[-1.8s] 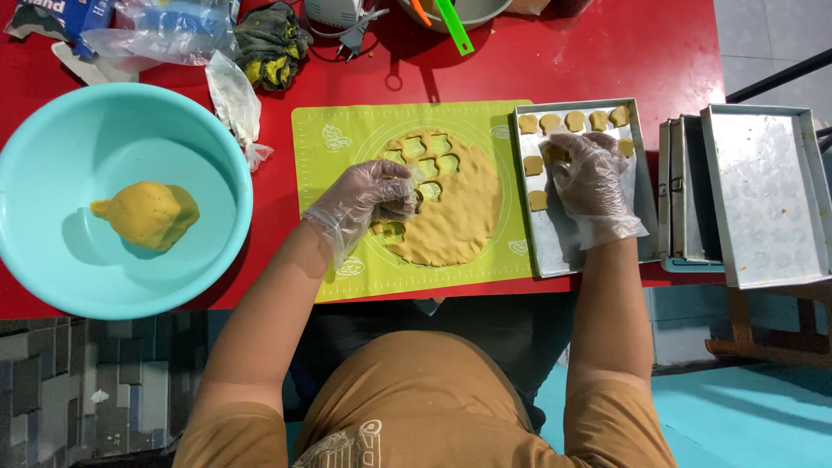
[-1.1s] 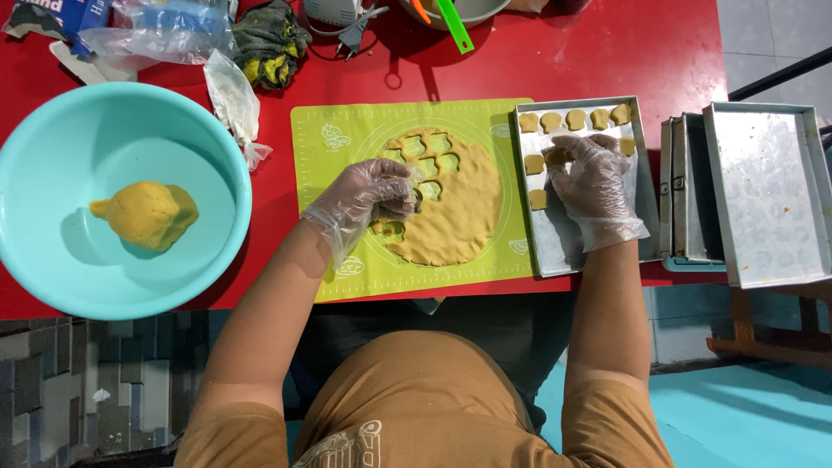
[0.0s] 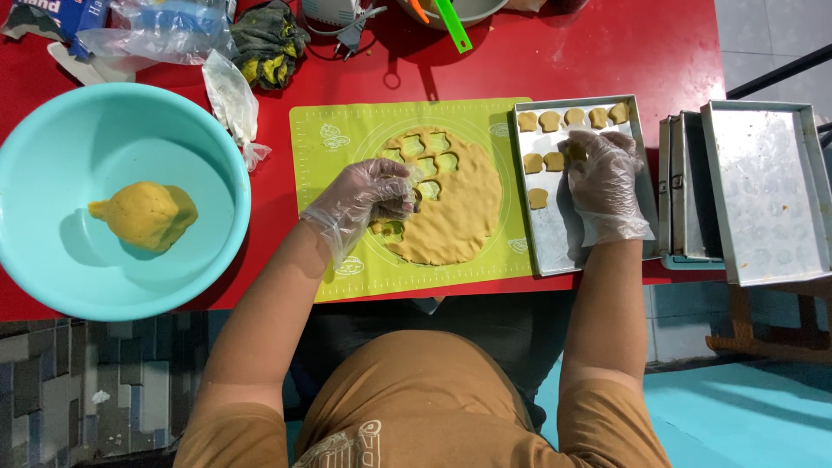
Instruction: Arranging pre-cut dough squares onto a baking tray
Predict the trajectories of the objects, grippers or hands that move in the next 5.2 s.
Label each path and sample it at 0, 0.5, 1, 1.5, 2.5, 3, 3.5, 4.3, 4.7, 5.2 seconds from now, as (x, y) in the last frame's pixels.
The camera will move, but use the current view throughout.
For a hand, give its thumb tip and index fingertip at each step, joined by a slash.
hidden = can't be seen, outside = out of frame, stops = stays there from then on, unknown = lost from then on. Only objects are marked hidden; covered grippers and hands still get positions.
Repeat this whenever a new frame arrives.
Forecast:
right hand: (575, 172)/(573, 141) (573, 170)/(576, 141) (574, 167)/(579, 136) (598, 175)/(598, 141) (593, 170)/(605, 133) (639, 166)/(626, 152) (622, 170)/(617, 148) (642, 166)/(632, 149) (640, 175)/(632, 159) (627, 153)/(632, 148)

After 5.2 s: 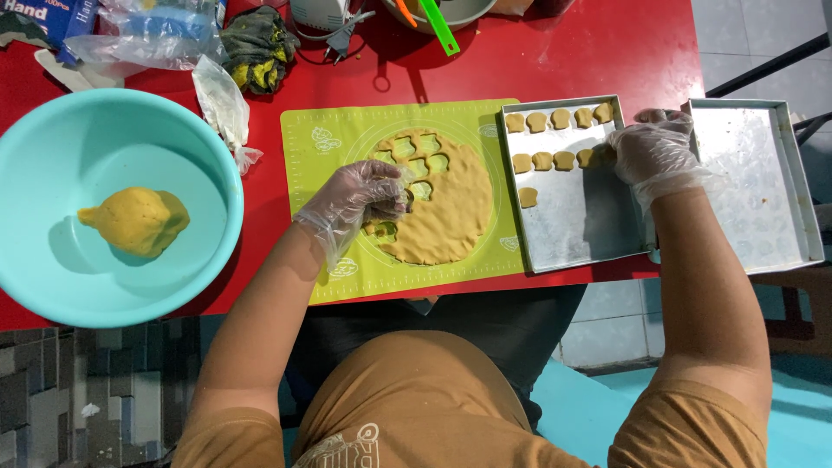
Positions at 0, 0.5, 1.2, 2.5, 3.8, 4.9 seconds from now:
left hand: (401, 184)/(398, 175) (402, 184)/(400, 175) (398, 186)/(398, 173) (400, 189)/(400, 175) (383, 162)/(380, 157) (369, 153)/(360, 163)
right hand: (612, 151)/(617, 146) (659, 131)/(656, 125) (589, 184)/(589, 171) (595, 175)/(617, 160) (430, 191)/(430, 161) (441, 193)/(435, 169)

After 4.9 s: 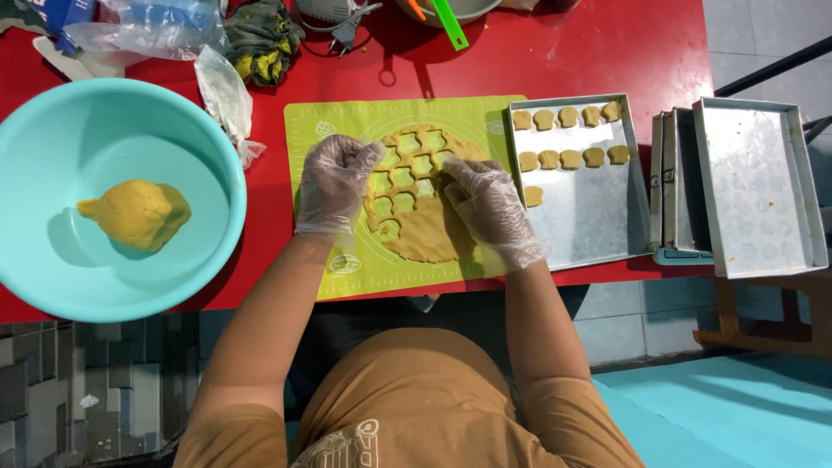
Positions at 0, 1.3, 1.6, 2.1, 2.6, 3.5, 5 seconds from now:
left hand: (377, 148)/(367, 159) (385, 155)/(374, 164) (408, 175)/(398, 175) (430, 210)/(421, 177) (430, 205)/(439, 170) (432, 232)/(433, 173) (455, 188)/(436, 164)
right hand: (448, 190)/(443, 166) (449, 188)/(445, 179) (447, 188)/(443, 178) (455, 191)/(445, 172) (457, 193)/(447, 175) (455, 180)/(454, 164) (459, 167)/(457, 157)

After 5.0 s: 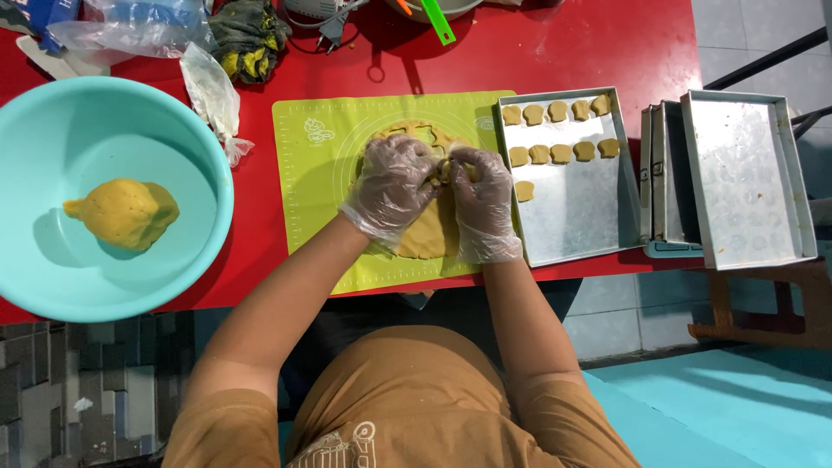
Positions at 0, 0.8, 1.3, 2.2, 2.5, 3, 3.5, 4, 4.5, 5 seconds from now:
small metal cookie cutter: (445, 172) (446, 211) (446, 211) (446, 211) (446, 211) (446, 211) (446, 211) (446, 211) (447, 212) (458, 148)
cut dough piece: (443, 172) (436, 166) (528, 169) (550, 187) (548, 187) (549, 188) (549, 189) (549, 189) (549, 189) hidden
left hand: (446, 185)/(426, 162) (437, 174)/(435, 166) (430, 174)/(430, 160) (431, 177)/(430, 165) (432, 177)/(430, 165) (432, 177)/(430, 165) (432, 178)/(430, 166) (420, 163)/(419, 155) (406, 152)/(400, 149) (412, 155)/(406, 152)
right hand: (449, 164)/(447, 154) (454, 190)/(461, 162) (530, 167)/(534, 161) (546, 188)/(547, 179) (553, 181)/(557, 170) (542, 202)/(549, 176) (544, 202)/(544, 179) (543, 199)/(543, 169) (437, 230)/(440, 203) (458, 162)/(455, 140)

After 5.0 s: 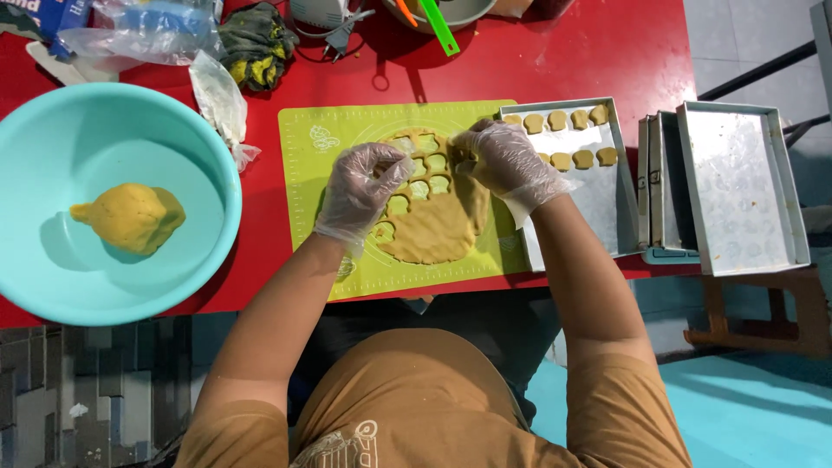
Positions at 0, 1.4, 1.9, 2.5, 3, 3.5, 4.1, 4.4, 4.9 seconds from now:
small metal cookie cutter: (460, 156) (461, 156) (460, 159) (458, 157) (455, 155) (457, 155) (466, 139) (466, 134) (474, 136)
left hand: (416, 163)/(410, 160) (415, 166)/(414, 162) (419, 169)/(417, 163) (444, 232)/(437, 168) (443, 223)/(443, 163) (442, 231)/(444, 168) (444, 233)/(444, 171) (452, 226)/(445, 167) (482, 188)/(465, 145)
right hand: (459, 169)/(456, 148) (461, 162)/(454, 147) (459, 161)/(453, 153) (470, 159)/(449, 152) (459, 150)/(452, 150) (462, 155)/(456, 151) (471, 137)/(463, 128) (470, 131)/(464, 123) (479, 131)/(474, 119)

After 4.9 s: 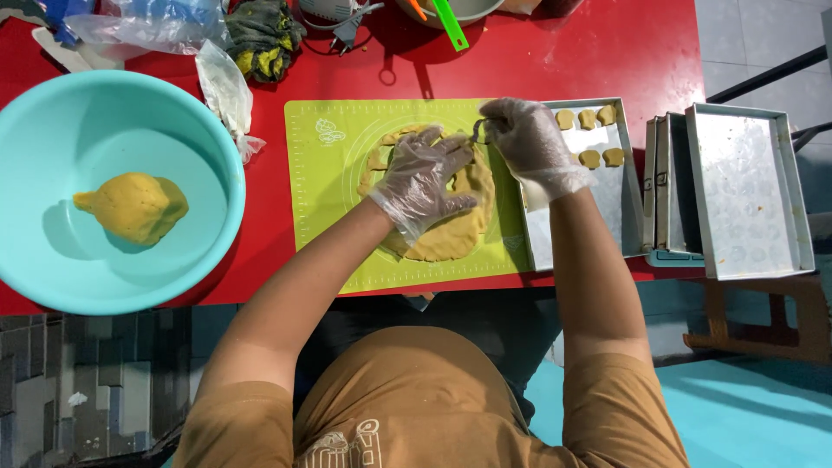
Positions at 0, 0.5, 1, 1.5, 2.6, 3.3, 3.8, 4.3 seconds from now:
small metal cookie cutter: (481, 131) (460, 208) (458, 210) stops
cut dough piece: hidden hidden (447, 178) (506, 197) (577, 196) stops
left hand: (488, 184)/(471, 140) (436, 169)/(429, 159) (445, 193)/(443, 184) (425, 175)/(424, 163) (432, 180)/(430, 171) (432, 181)/(429, 174) (432, 182)/(430, 175) (428, 176)/(425, 170)
right hand: (486, 126)/(481, 114) (448, 215)/(445, 205) (441, 190)/(447, 168) (516, 194)/(518, 183) (580, 188)/(575, 182) (568, 210)/(581, 193) (571, 203)/(582, 188) (562, 194)/(575, 174)

